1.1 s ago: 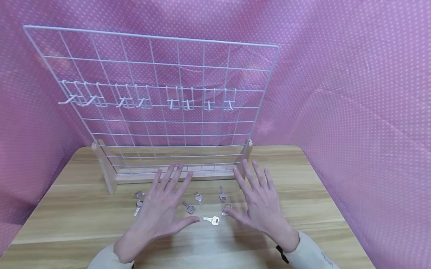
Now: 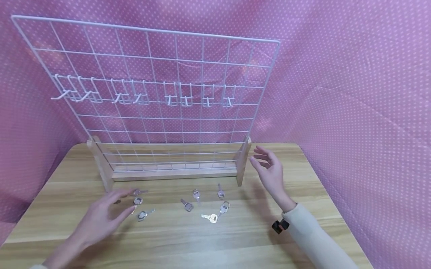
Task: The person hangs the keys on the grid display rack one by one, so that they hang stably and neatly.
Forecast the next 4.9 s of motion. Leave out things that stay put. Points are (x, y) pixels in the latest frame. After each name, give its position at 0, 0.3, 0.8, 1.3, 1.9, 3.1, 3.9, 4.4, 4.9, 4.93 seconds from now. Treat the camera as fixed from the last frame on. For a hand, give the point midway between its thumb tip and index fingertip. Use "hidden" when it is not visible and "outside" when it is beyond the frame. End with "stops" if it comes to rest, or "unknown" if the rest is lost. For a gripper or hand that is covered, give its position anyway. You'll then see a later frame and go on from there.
silver key with ring: (144, 214) (144, 214) (144, 214) (145, 214) (149, 213) (137, 201) (103, 161) (60, 123) (54, 105) (54, 105)
left hand: (133, 199) (138, 213) (139, 216) (142, 217) (146, 216) (134, 205) (93, 162) (55, 120) (43, 103) (43, 103)
right hand: (251, 152) (249, 149) (246, 147) stops

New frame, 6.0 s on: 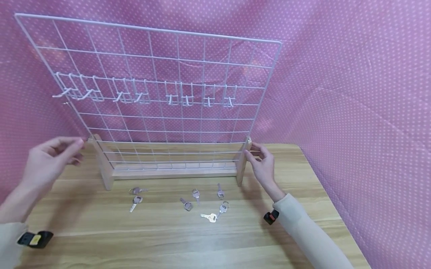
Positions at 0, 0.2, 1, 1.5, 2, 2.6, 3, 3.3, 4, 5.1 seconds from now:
silver key with ring: (136, 203) (136, 203) (136, 203) (136, 202) (137, 201) (134, 201) (131, 189) (126, 177) (95, 135) (89, 112)
left hand: (82, 143) (100, 165) (128, 198) (135, 202) (136, 202) (131, 196) (125, 184) (118, 173) (86, 127) (77, 102)

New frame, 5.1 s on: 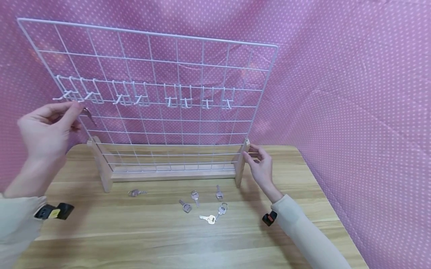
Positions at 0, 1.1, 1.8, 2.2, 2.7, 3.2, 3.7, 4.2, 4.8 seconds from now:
silver key with ring: (137, 193) (137, 193) (137, 193) (138, 193) (138, 192) (137, 193) (129, 176) (123, 152) (118, 121)
left hand: (78, 104) (113, 170) (125, 191) (129, 194) (130, 194) (128, 190) (122, 170) (115, 145) (109, 110)

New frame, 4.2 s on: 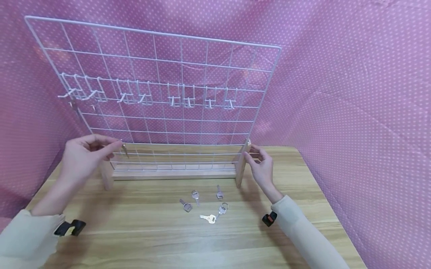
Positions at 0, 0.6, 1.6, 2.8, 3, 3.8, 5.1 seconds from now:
silver key with ring: (125, 150) (121, 120) (125, 111) stops
silver key with ring: (187, 206) (187, 206) (187, 206) (187, 206) (186, 207) (185, 205) (150, 139)
left hand: (118, 143) (113, 108) (123, 123) (180, 205) (184, 206) (183, 204) (144, 130)

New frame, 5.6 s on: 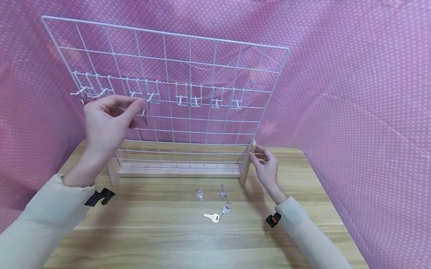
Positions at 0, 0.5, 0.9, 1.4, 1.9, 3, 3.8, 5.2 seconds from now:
left hand: (141, 101) (142, 100) (138, 107) (112, 130) (92, 139) (102, 140) stops
right hand: (249, 149) (248, 150) (248, 149) (248, 150) (249, 150) (240, 166) (212, 216) (209, 217)

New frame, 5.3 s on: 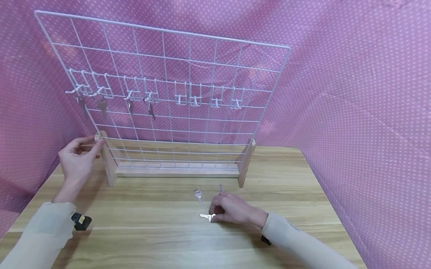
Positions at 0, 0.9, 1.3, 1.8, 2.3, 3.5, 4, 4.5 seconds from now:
shiny pale gold key: (209, 217) (211, 209) (208, 187) (194, 151) (182, 122) (179, 115) stops
right hand: (208, 218) (208, 203) (204, 183) (193, 143) (182, 115) (181, 109) (202, 138) (220, 169)

